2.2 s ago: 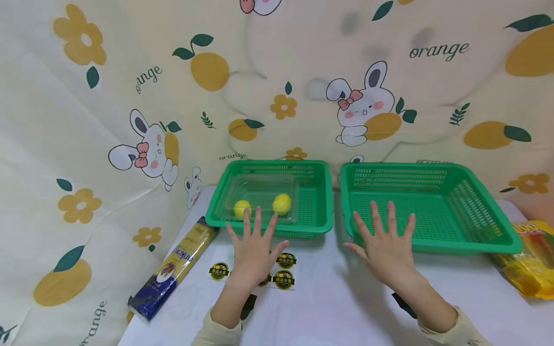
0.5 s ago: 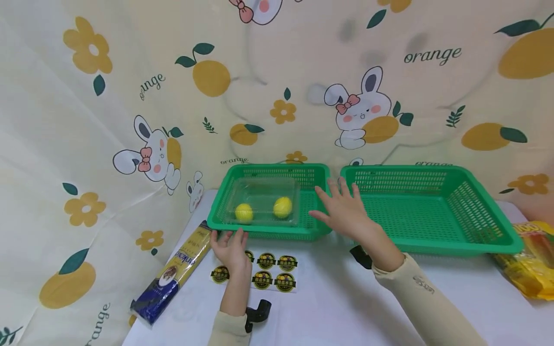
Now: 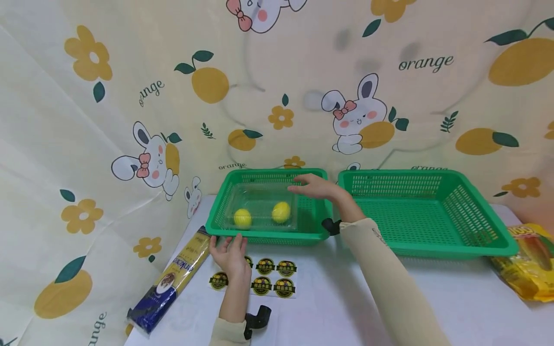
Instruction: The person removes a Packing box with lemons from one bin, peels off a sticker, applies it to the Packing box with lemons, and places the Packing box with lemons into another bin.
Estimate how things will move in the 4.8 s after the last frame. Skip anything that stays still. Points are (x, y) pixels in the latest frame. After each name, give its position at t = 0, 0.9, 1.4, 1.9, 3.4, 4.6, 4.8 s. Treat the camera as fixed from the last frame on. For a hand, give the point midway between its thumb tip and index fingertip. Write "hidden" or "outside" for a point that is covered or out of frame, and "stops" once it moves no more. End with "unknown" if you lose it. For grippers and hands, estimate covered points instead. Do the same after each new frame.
clear plastic box with lemons: (261, 207) (261, 207) (261, 207) (261, 206) (262, 200) (294, 218) (308, 238)
right hand: (296, 185) (293, 180) (292, 182) (291, 187) (295, 185) (336, 192) (348, 207)

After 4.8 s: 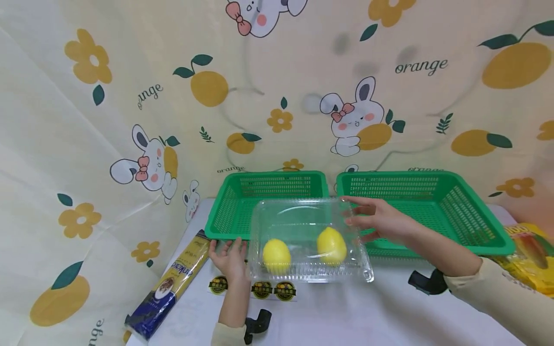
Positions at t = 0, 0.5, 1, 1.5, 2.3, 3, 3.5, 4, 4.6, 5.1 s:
clear plastic box with lemons: (308, 239) (350, 288) (363, 302) (364, 297) (369, 296) (371, 297) (371, 298) (372, 296) (374, 308) (374, 308)
white sheet of round stickers: (259, 286) (259, 286) (259, 286) (259, 286) (259, 286) (259, 286) (259, 286) (260, 280) (253, 276) (269, 262)
round black and gold sticker: (247, 266) (247, 266) (247, 266) (247, 266) (247, 266) (247, 266) (247, 266) (249, 268) (242, 263) (265, 248)
left hand: (232, 238) (232, 239) (231, 239) (231, 238) (232, 238) (223, 244) (220, 261) (221, 256) (217, 255) (233, 242)
right hand: (348, 208) (389, 250) (399, 267) (398, 264) (402, 266) (404, 268) (404, 267) (403, 267) (409, 268) (375, 258)

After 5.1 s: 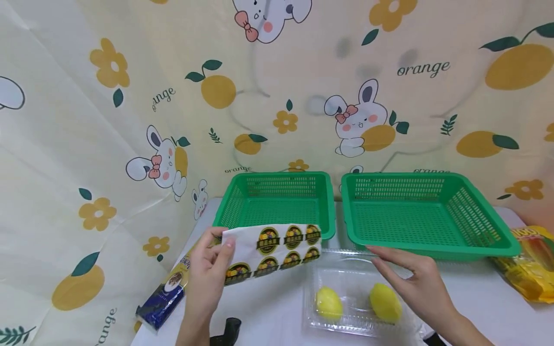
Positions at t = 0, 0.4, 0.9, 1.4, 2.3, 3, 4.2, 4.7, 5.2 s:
white sheet of round stickers: (270, 252) (342, 247) (367, 253) (365, 258) (337, 261) (249, 270) (273, 264) stops
round black and gold sticker: (267, 240) (339, 234) (360, 237) (358, 240) (361, 240) (371, 246) (382, 259) (374, 260) (365, 258)
left hand: (238, 236) (305, 231) (325, 233) (324, 236) (291, 240) (215, 252) (310, 260) (381, 264) (369, 261)
right hand: (375, 255) (349, 258) (360, 252) (366, 256) (378, 242) (386, 249) (397, 264) (388, 269) (376, 273)

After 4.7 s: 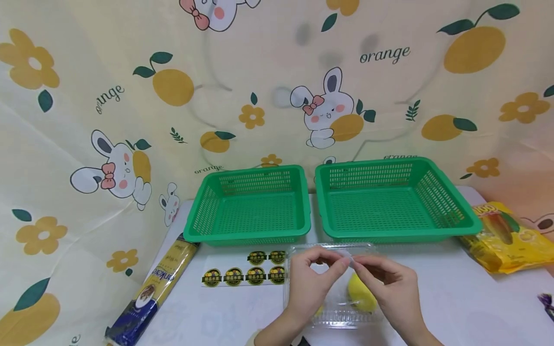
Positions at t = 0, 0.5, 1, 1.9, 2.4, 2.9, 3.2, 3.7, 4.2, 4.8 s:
round black and gold sticker: (344, 257) (335, 255) (344, 263) (338, 271) (336, 273) stops
left hand: (351, 258) (341, 256) (338, 264) (333, 272) (328, 276) (326, 277) (325, 277) (324, 278) (328, 271) (330, 270)
right hand: (359, 263) (348, 268) (359, 261) (354, 268) (350, 271) (348, 271) (348, 271) (348, 273) (347, 277) (348, 283)

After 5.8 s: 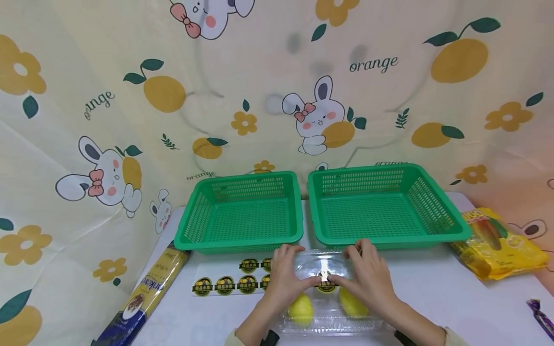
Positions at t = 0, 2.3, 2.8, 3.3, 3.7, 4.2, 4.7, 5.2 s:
clear plastic box with lemons: (329, 293) (331, 301) (328, 302) (329, 271) (334, 217) (367, 196) (383, 187) (386, 196)
round black and gold sticker: (325, 282) (325, 294) (323, 294) (321, 258) (327, 204) (365, 181) (379, 177) (383, 187)
left hand: (318, 263) (289, 296) (285, 296) (280, 261) (291, 203) (329, 175) (347, 180) (353, 193)

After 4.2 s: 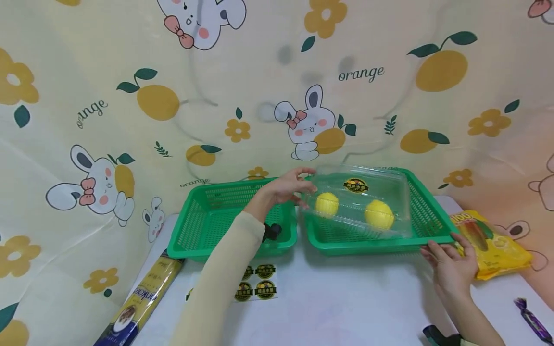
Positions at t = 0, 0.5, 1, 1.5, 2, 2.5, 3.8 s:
clear plastic box with lemons: (357, 200) (374, 191) (377, 200) (378, 205) stops
round black and gold sticker: (356, 185) (369, 181) (374, 191) (375, 197) stops
left hand: (321, 180) (339, 185) (345, 198) (345, 201) (336, 167) (305, 160) (246, 271)

